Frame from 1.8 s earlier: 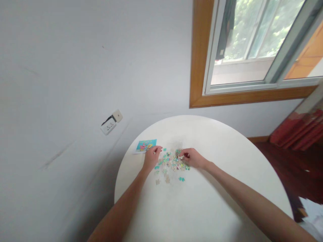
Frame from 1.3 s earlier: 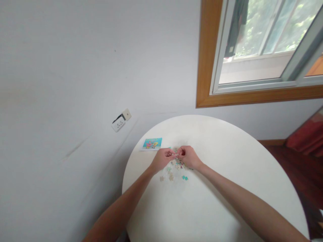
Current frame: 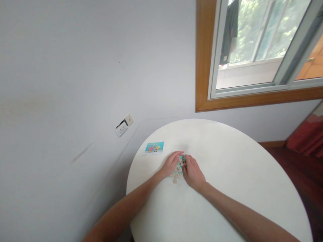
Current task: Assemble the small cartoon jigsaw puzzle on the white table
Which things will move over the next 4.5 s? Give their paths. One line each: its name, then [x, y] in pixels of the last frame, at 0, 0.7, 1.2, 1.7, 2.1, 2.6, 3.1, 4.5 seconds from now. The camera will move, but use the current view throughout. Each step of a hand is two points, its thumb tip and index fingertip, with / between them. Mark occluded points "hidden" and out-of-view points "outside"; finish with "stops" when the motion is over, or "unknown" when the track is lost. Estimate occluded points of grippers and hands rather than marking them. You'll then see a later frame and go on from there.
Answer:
pile of small jigsaw pieces: [180, 167] [173, 162] [169, 173] [154, 179] [151, 176] [144, 181] hidden [155, 180]
left hand: [178, 155]/[183, 152] [190, 172]/[190, 162] [177, 174]/[176, 162] [161, 178]/[163, 168] [146, 163]/[151, 160] [144, 164]/[150, 160] [163, 176]/[161, 162] [162, 162]/[164, 155]
right hand: [183, 166]/[181, 155] [185, 149]/[182, 147] [164, 160]/[161, 158] [150, 163]/[148, 163] [160, 166]/[160, 161] [151, 165]/[149, 162] [175, 162]/[172, 158] [199, 170]/[198, 159]

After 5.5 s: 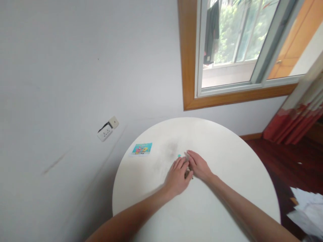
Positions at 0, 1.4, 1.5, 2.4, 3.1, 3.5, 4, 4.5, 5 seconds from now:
cartoon puzzle picture card: [142, 149] [196, 145] [195, 145] [225, 138] [221, 139] stops
left hand: [191, 172]/[191, 162] [181, 146]/[183, 144] [177, 148]/[179, 146] [176, 151]/[178, 152] [178, 161]/[181, 159] [179, 164]/[182, 164] [176, 157]/[178, 159] [178, 159]/[182, 158] [179, 161]/[182, 159]
right hand: [189, 157]/[185, 153] [201, 150]/[202, 145] [200, 148]/[205, 144] [232, 140]/[237, 138] [218, 144]/[216, 142] [183, 165]/[181, 162] [184, 161]/[184, 163] [189, 156]/[187, 156] [190, 156]/[188, 157]

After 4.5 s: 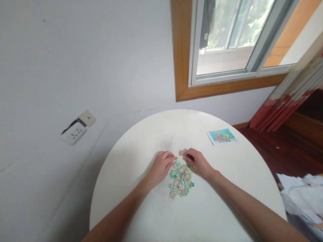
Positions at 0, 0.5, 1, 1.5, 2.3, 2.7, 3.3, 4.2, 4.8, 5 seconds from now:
left hand: [174, 162]/[178, 160] [174, 164]/[178, 161] [174, 165]/[175, 163] [174, 164]/[176, 162] [172, 163]/[171, 165] [171, 169]/[171, 171] [173, 171]/[173, 172] [164, 176]/[164, 175] [161, 175]/[163, 176] [157, 182]/[161, 180]
right hand: [186, 157]/[184, 158] [187, 157]/[185, 159] [184, 163]/[184, 163] [183, 170]/[183, 170] [194, 163]/[193, 165] [191, 169]/[186, 169] [197, 170]/[195, 172] [192, 170]/[190, 170] [200, 160]/[197, 162] [192, 170]/[189, 172]

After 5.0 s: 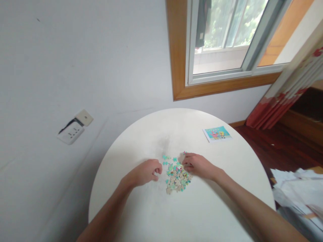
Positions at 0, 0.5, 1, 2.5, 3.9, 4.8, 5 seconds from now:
left hand: [154, 178]/[158, 176] [150, 181]/[150, 181] [158, 172]/[158, 177] [172, 189]/[173, 182] [166, 190]/[166, 190] [172, 188]/[174, 186] [167, 189]/[168, 191]
right hand: [188, 166]/[185, 169] [194, 162]/[192, 165] [204, 177]/[201, 182] [193, 186]/[187, 184] [179, 190]/[180, 191] [179, 184]/[178, 185] [178, 184]/[177, 186]

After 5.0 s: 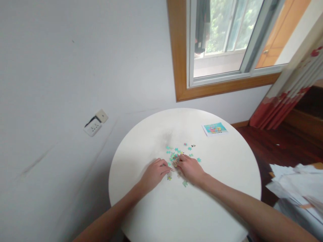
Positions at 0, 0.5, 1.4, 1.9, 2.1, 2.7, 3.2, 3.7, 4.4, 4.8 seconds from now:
left hand: [169, 170]/[170, 173] [162, 176]/[165, 175] [171, 179]/[170, 176] [156, 177]/[155, 179] [159, 175]/[156, 177] [182, 167]/[183, 166] [183, 167]/[182, 169] [182, 169]/[181, 168] [156, 170]/[154, 172] [180, 165]/[180, 162]
right hand: [178, 167]/[178, 169] [173, 171]/[175, 172] [176, 171]/[174, 173] [187, 165]/[185, 169] [182, 175]/[182, 177] [209, 173]/[202, 176] [191, 163]/[190, 166] [200, 159]/[197, 162] [187, 160]/[186, 161] [200, 158]/[197, 161]

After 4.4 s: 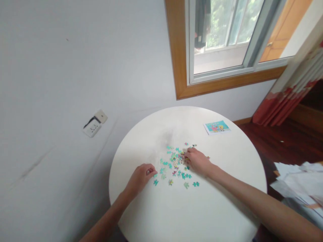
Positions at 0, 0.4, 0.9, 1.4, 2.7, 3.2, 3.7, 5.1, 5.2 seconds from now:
left hand: [156, 172]/[155, 174] [180, 165]/[181, 163] [182, 166]/[182, 167] [181, 167]/[181, 169] [175, 165]/[175, 162] [163, 156]/[163, 158] [172, 162]/[173, 161] [175, 162]/[177, 162] [175, 162]/[176, 161]
right hand: [188, 160]/[186, 162] [201, 158]/[198, 161] [195, 161]/[192, 160] [183, 161]/[183, 162] [182, 155]/[183, 156] [180, 160]/[180, 160] [202, 143]/[201, 144] [210, 163]/[207, 168] [209, 164]/[206, 168]

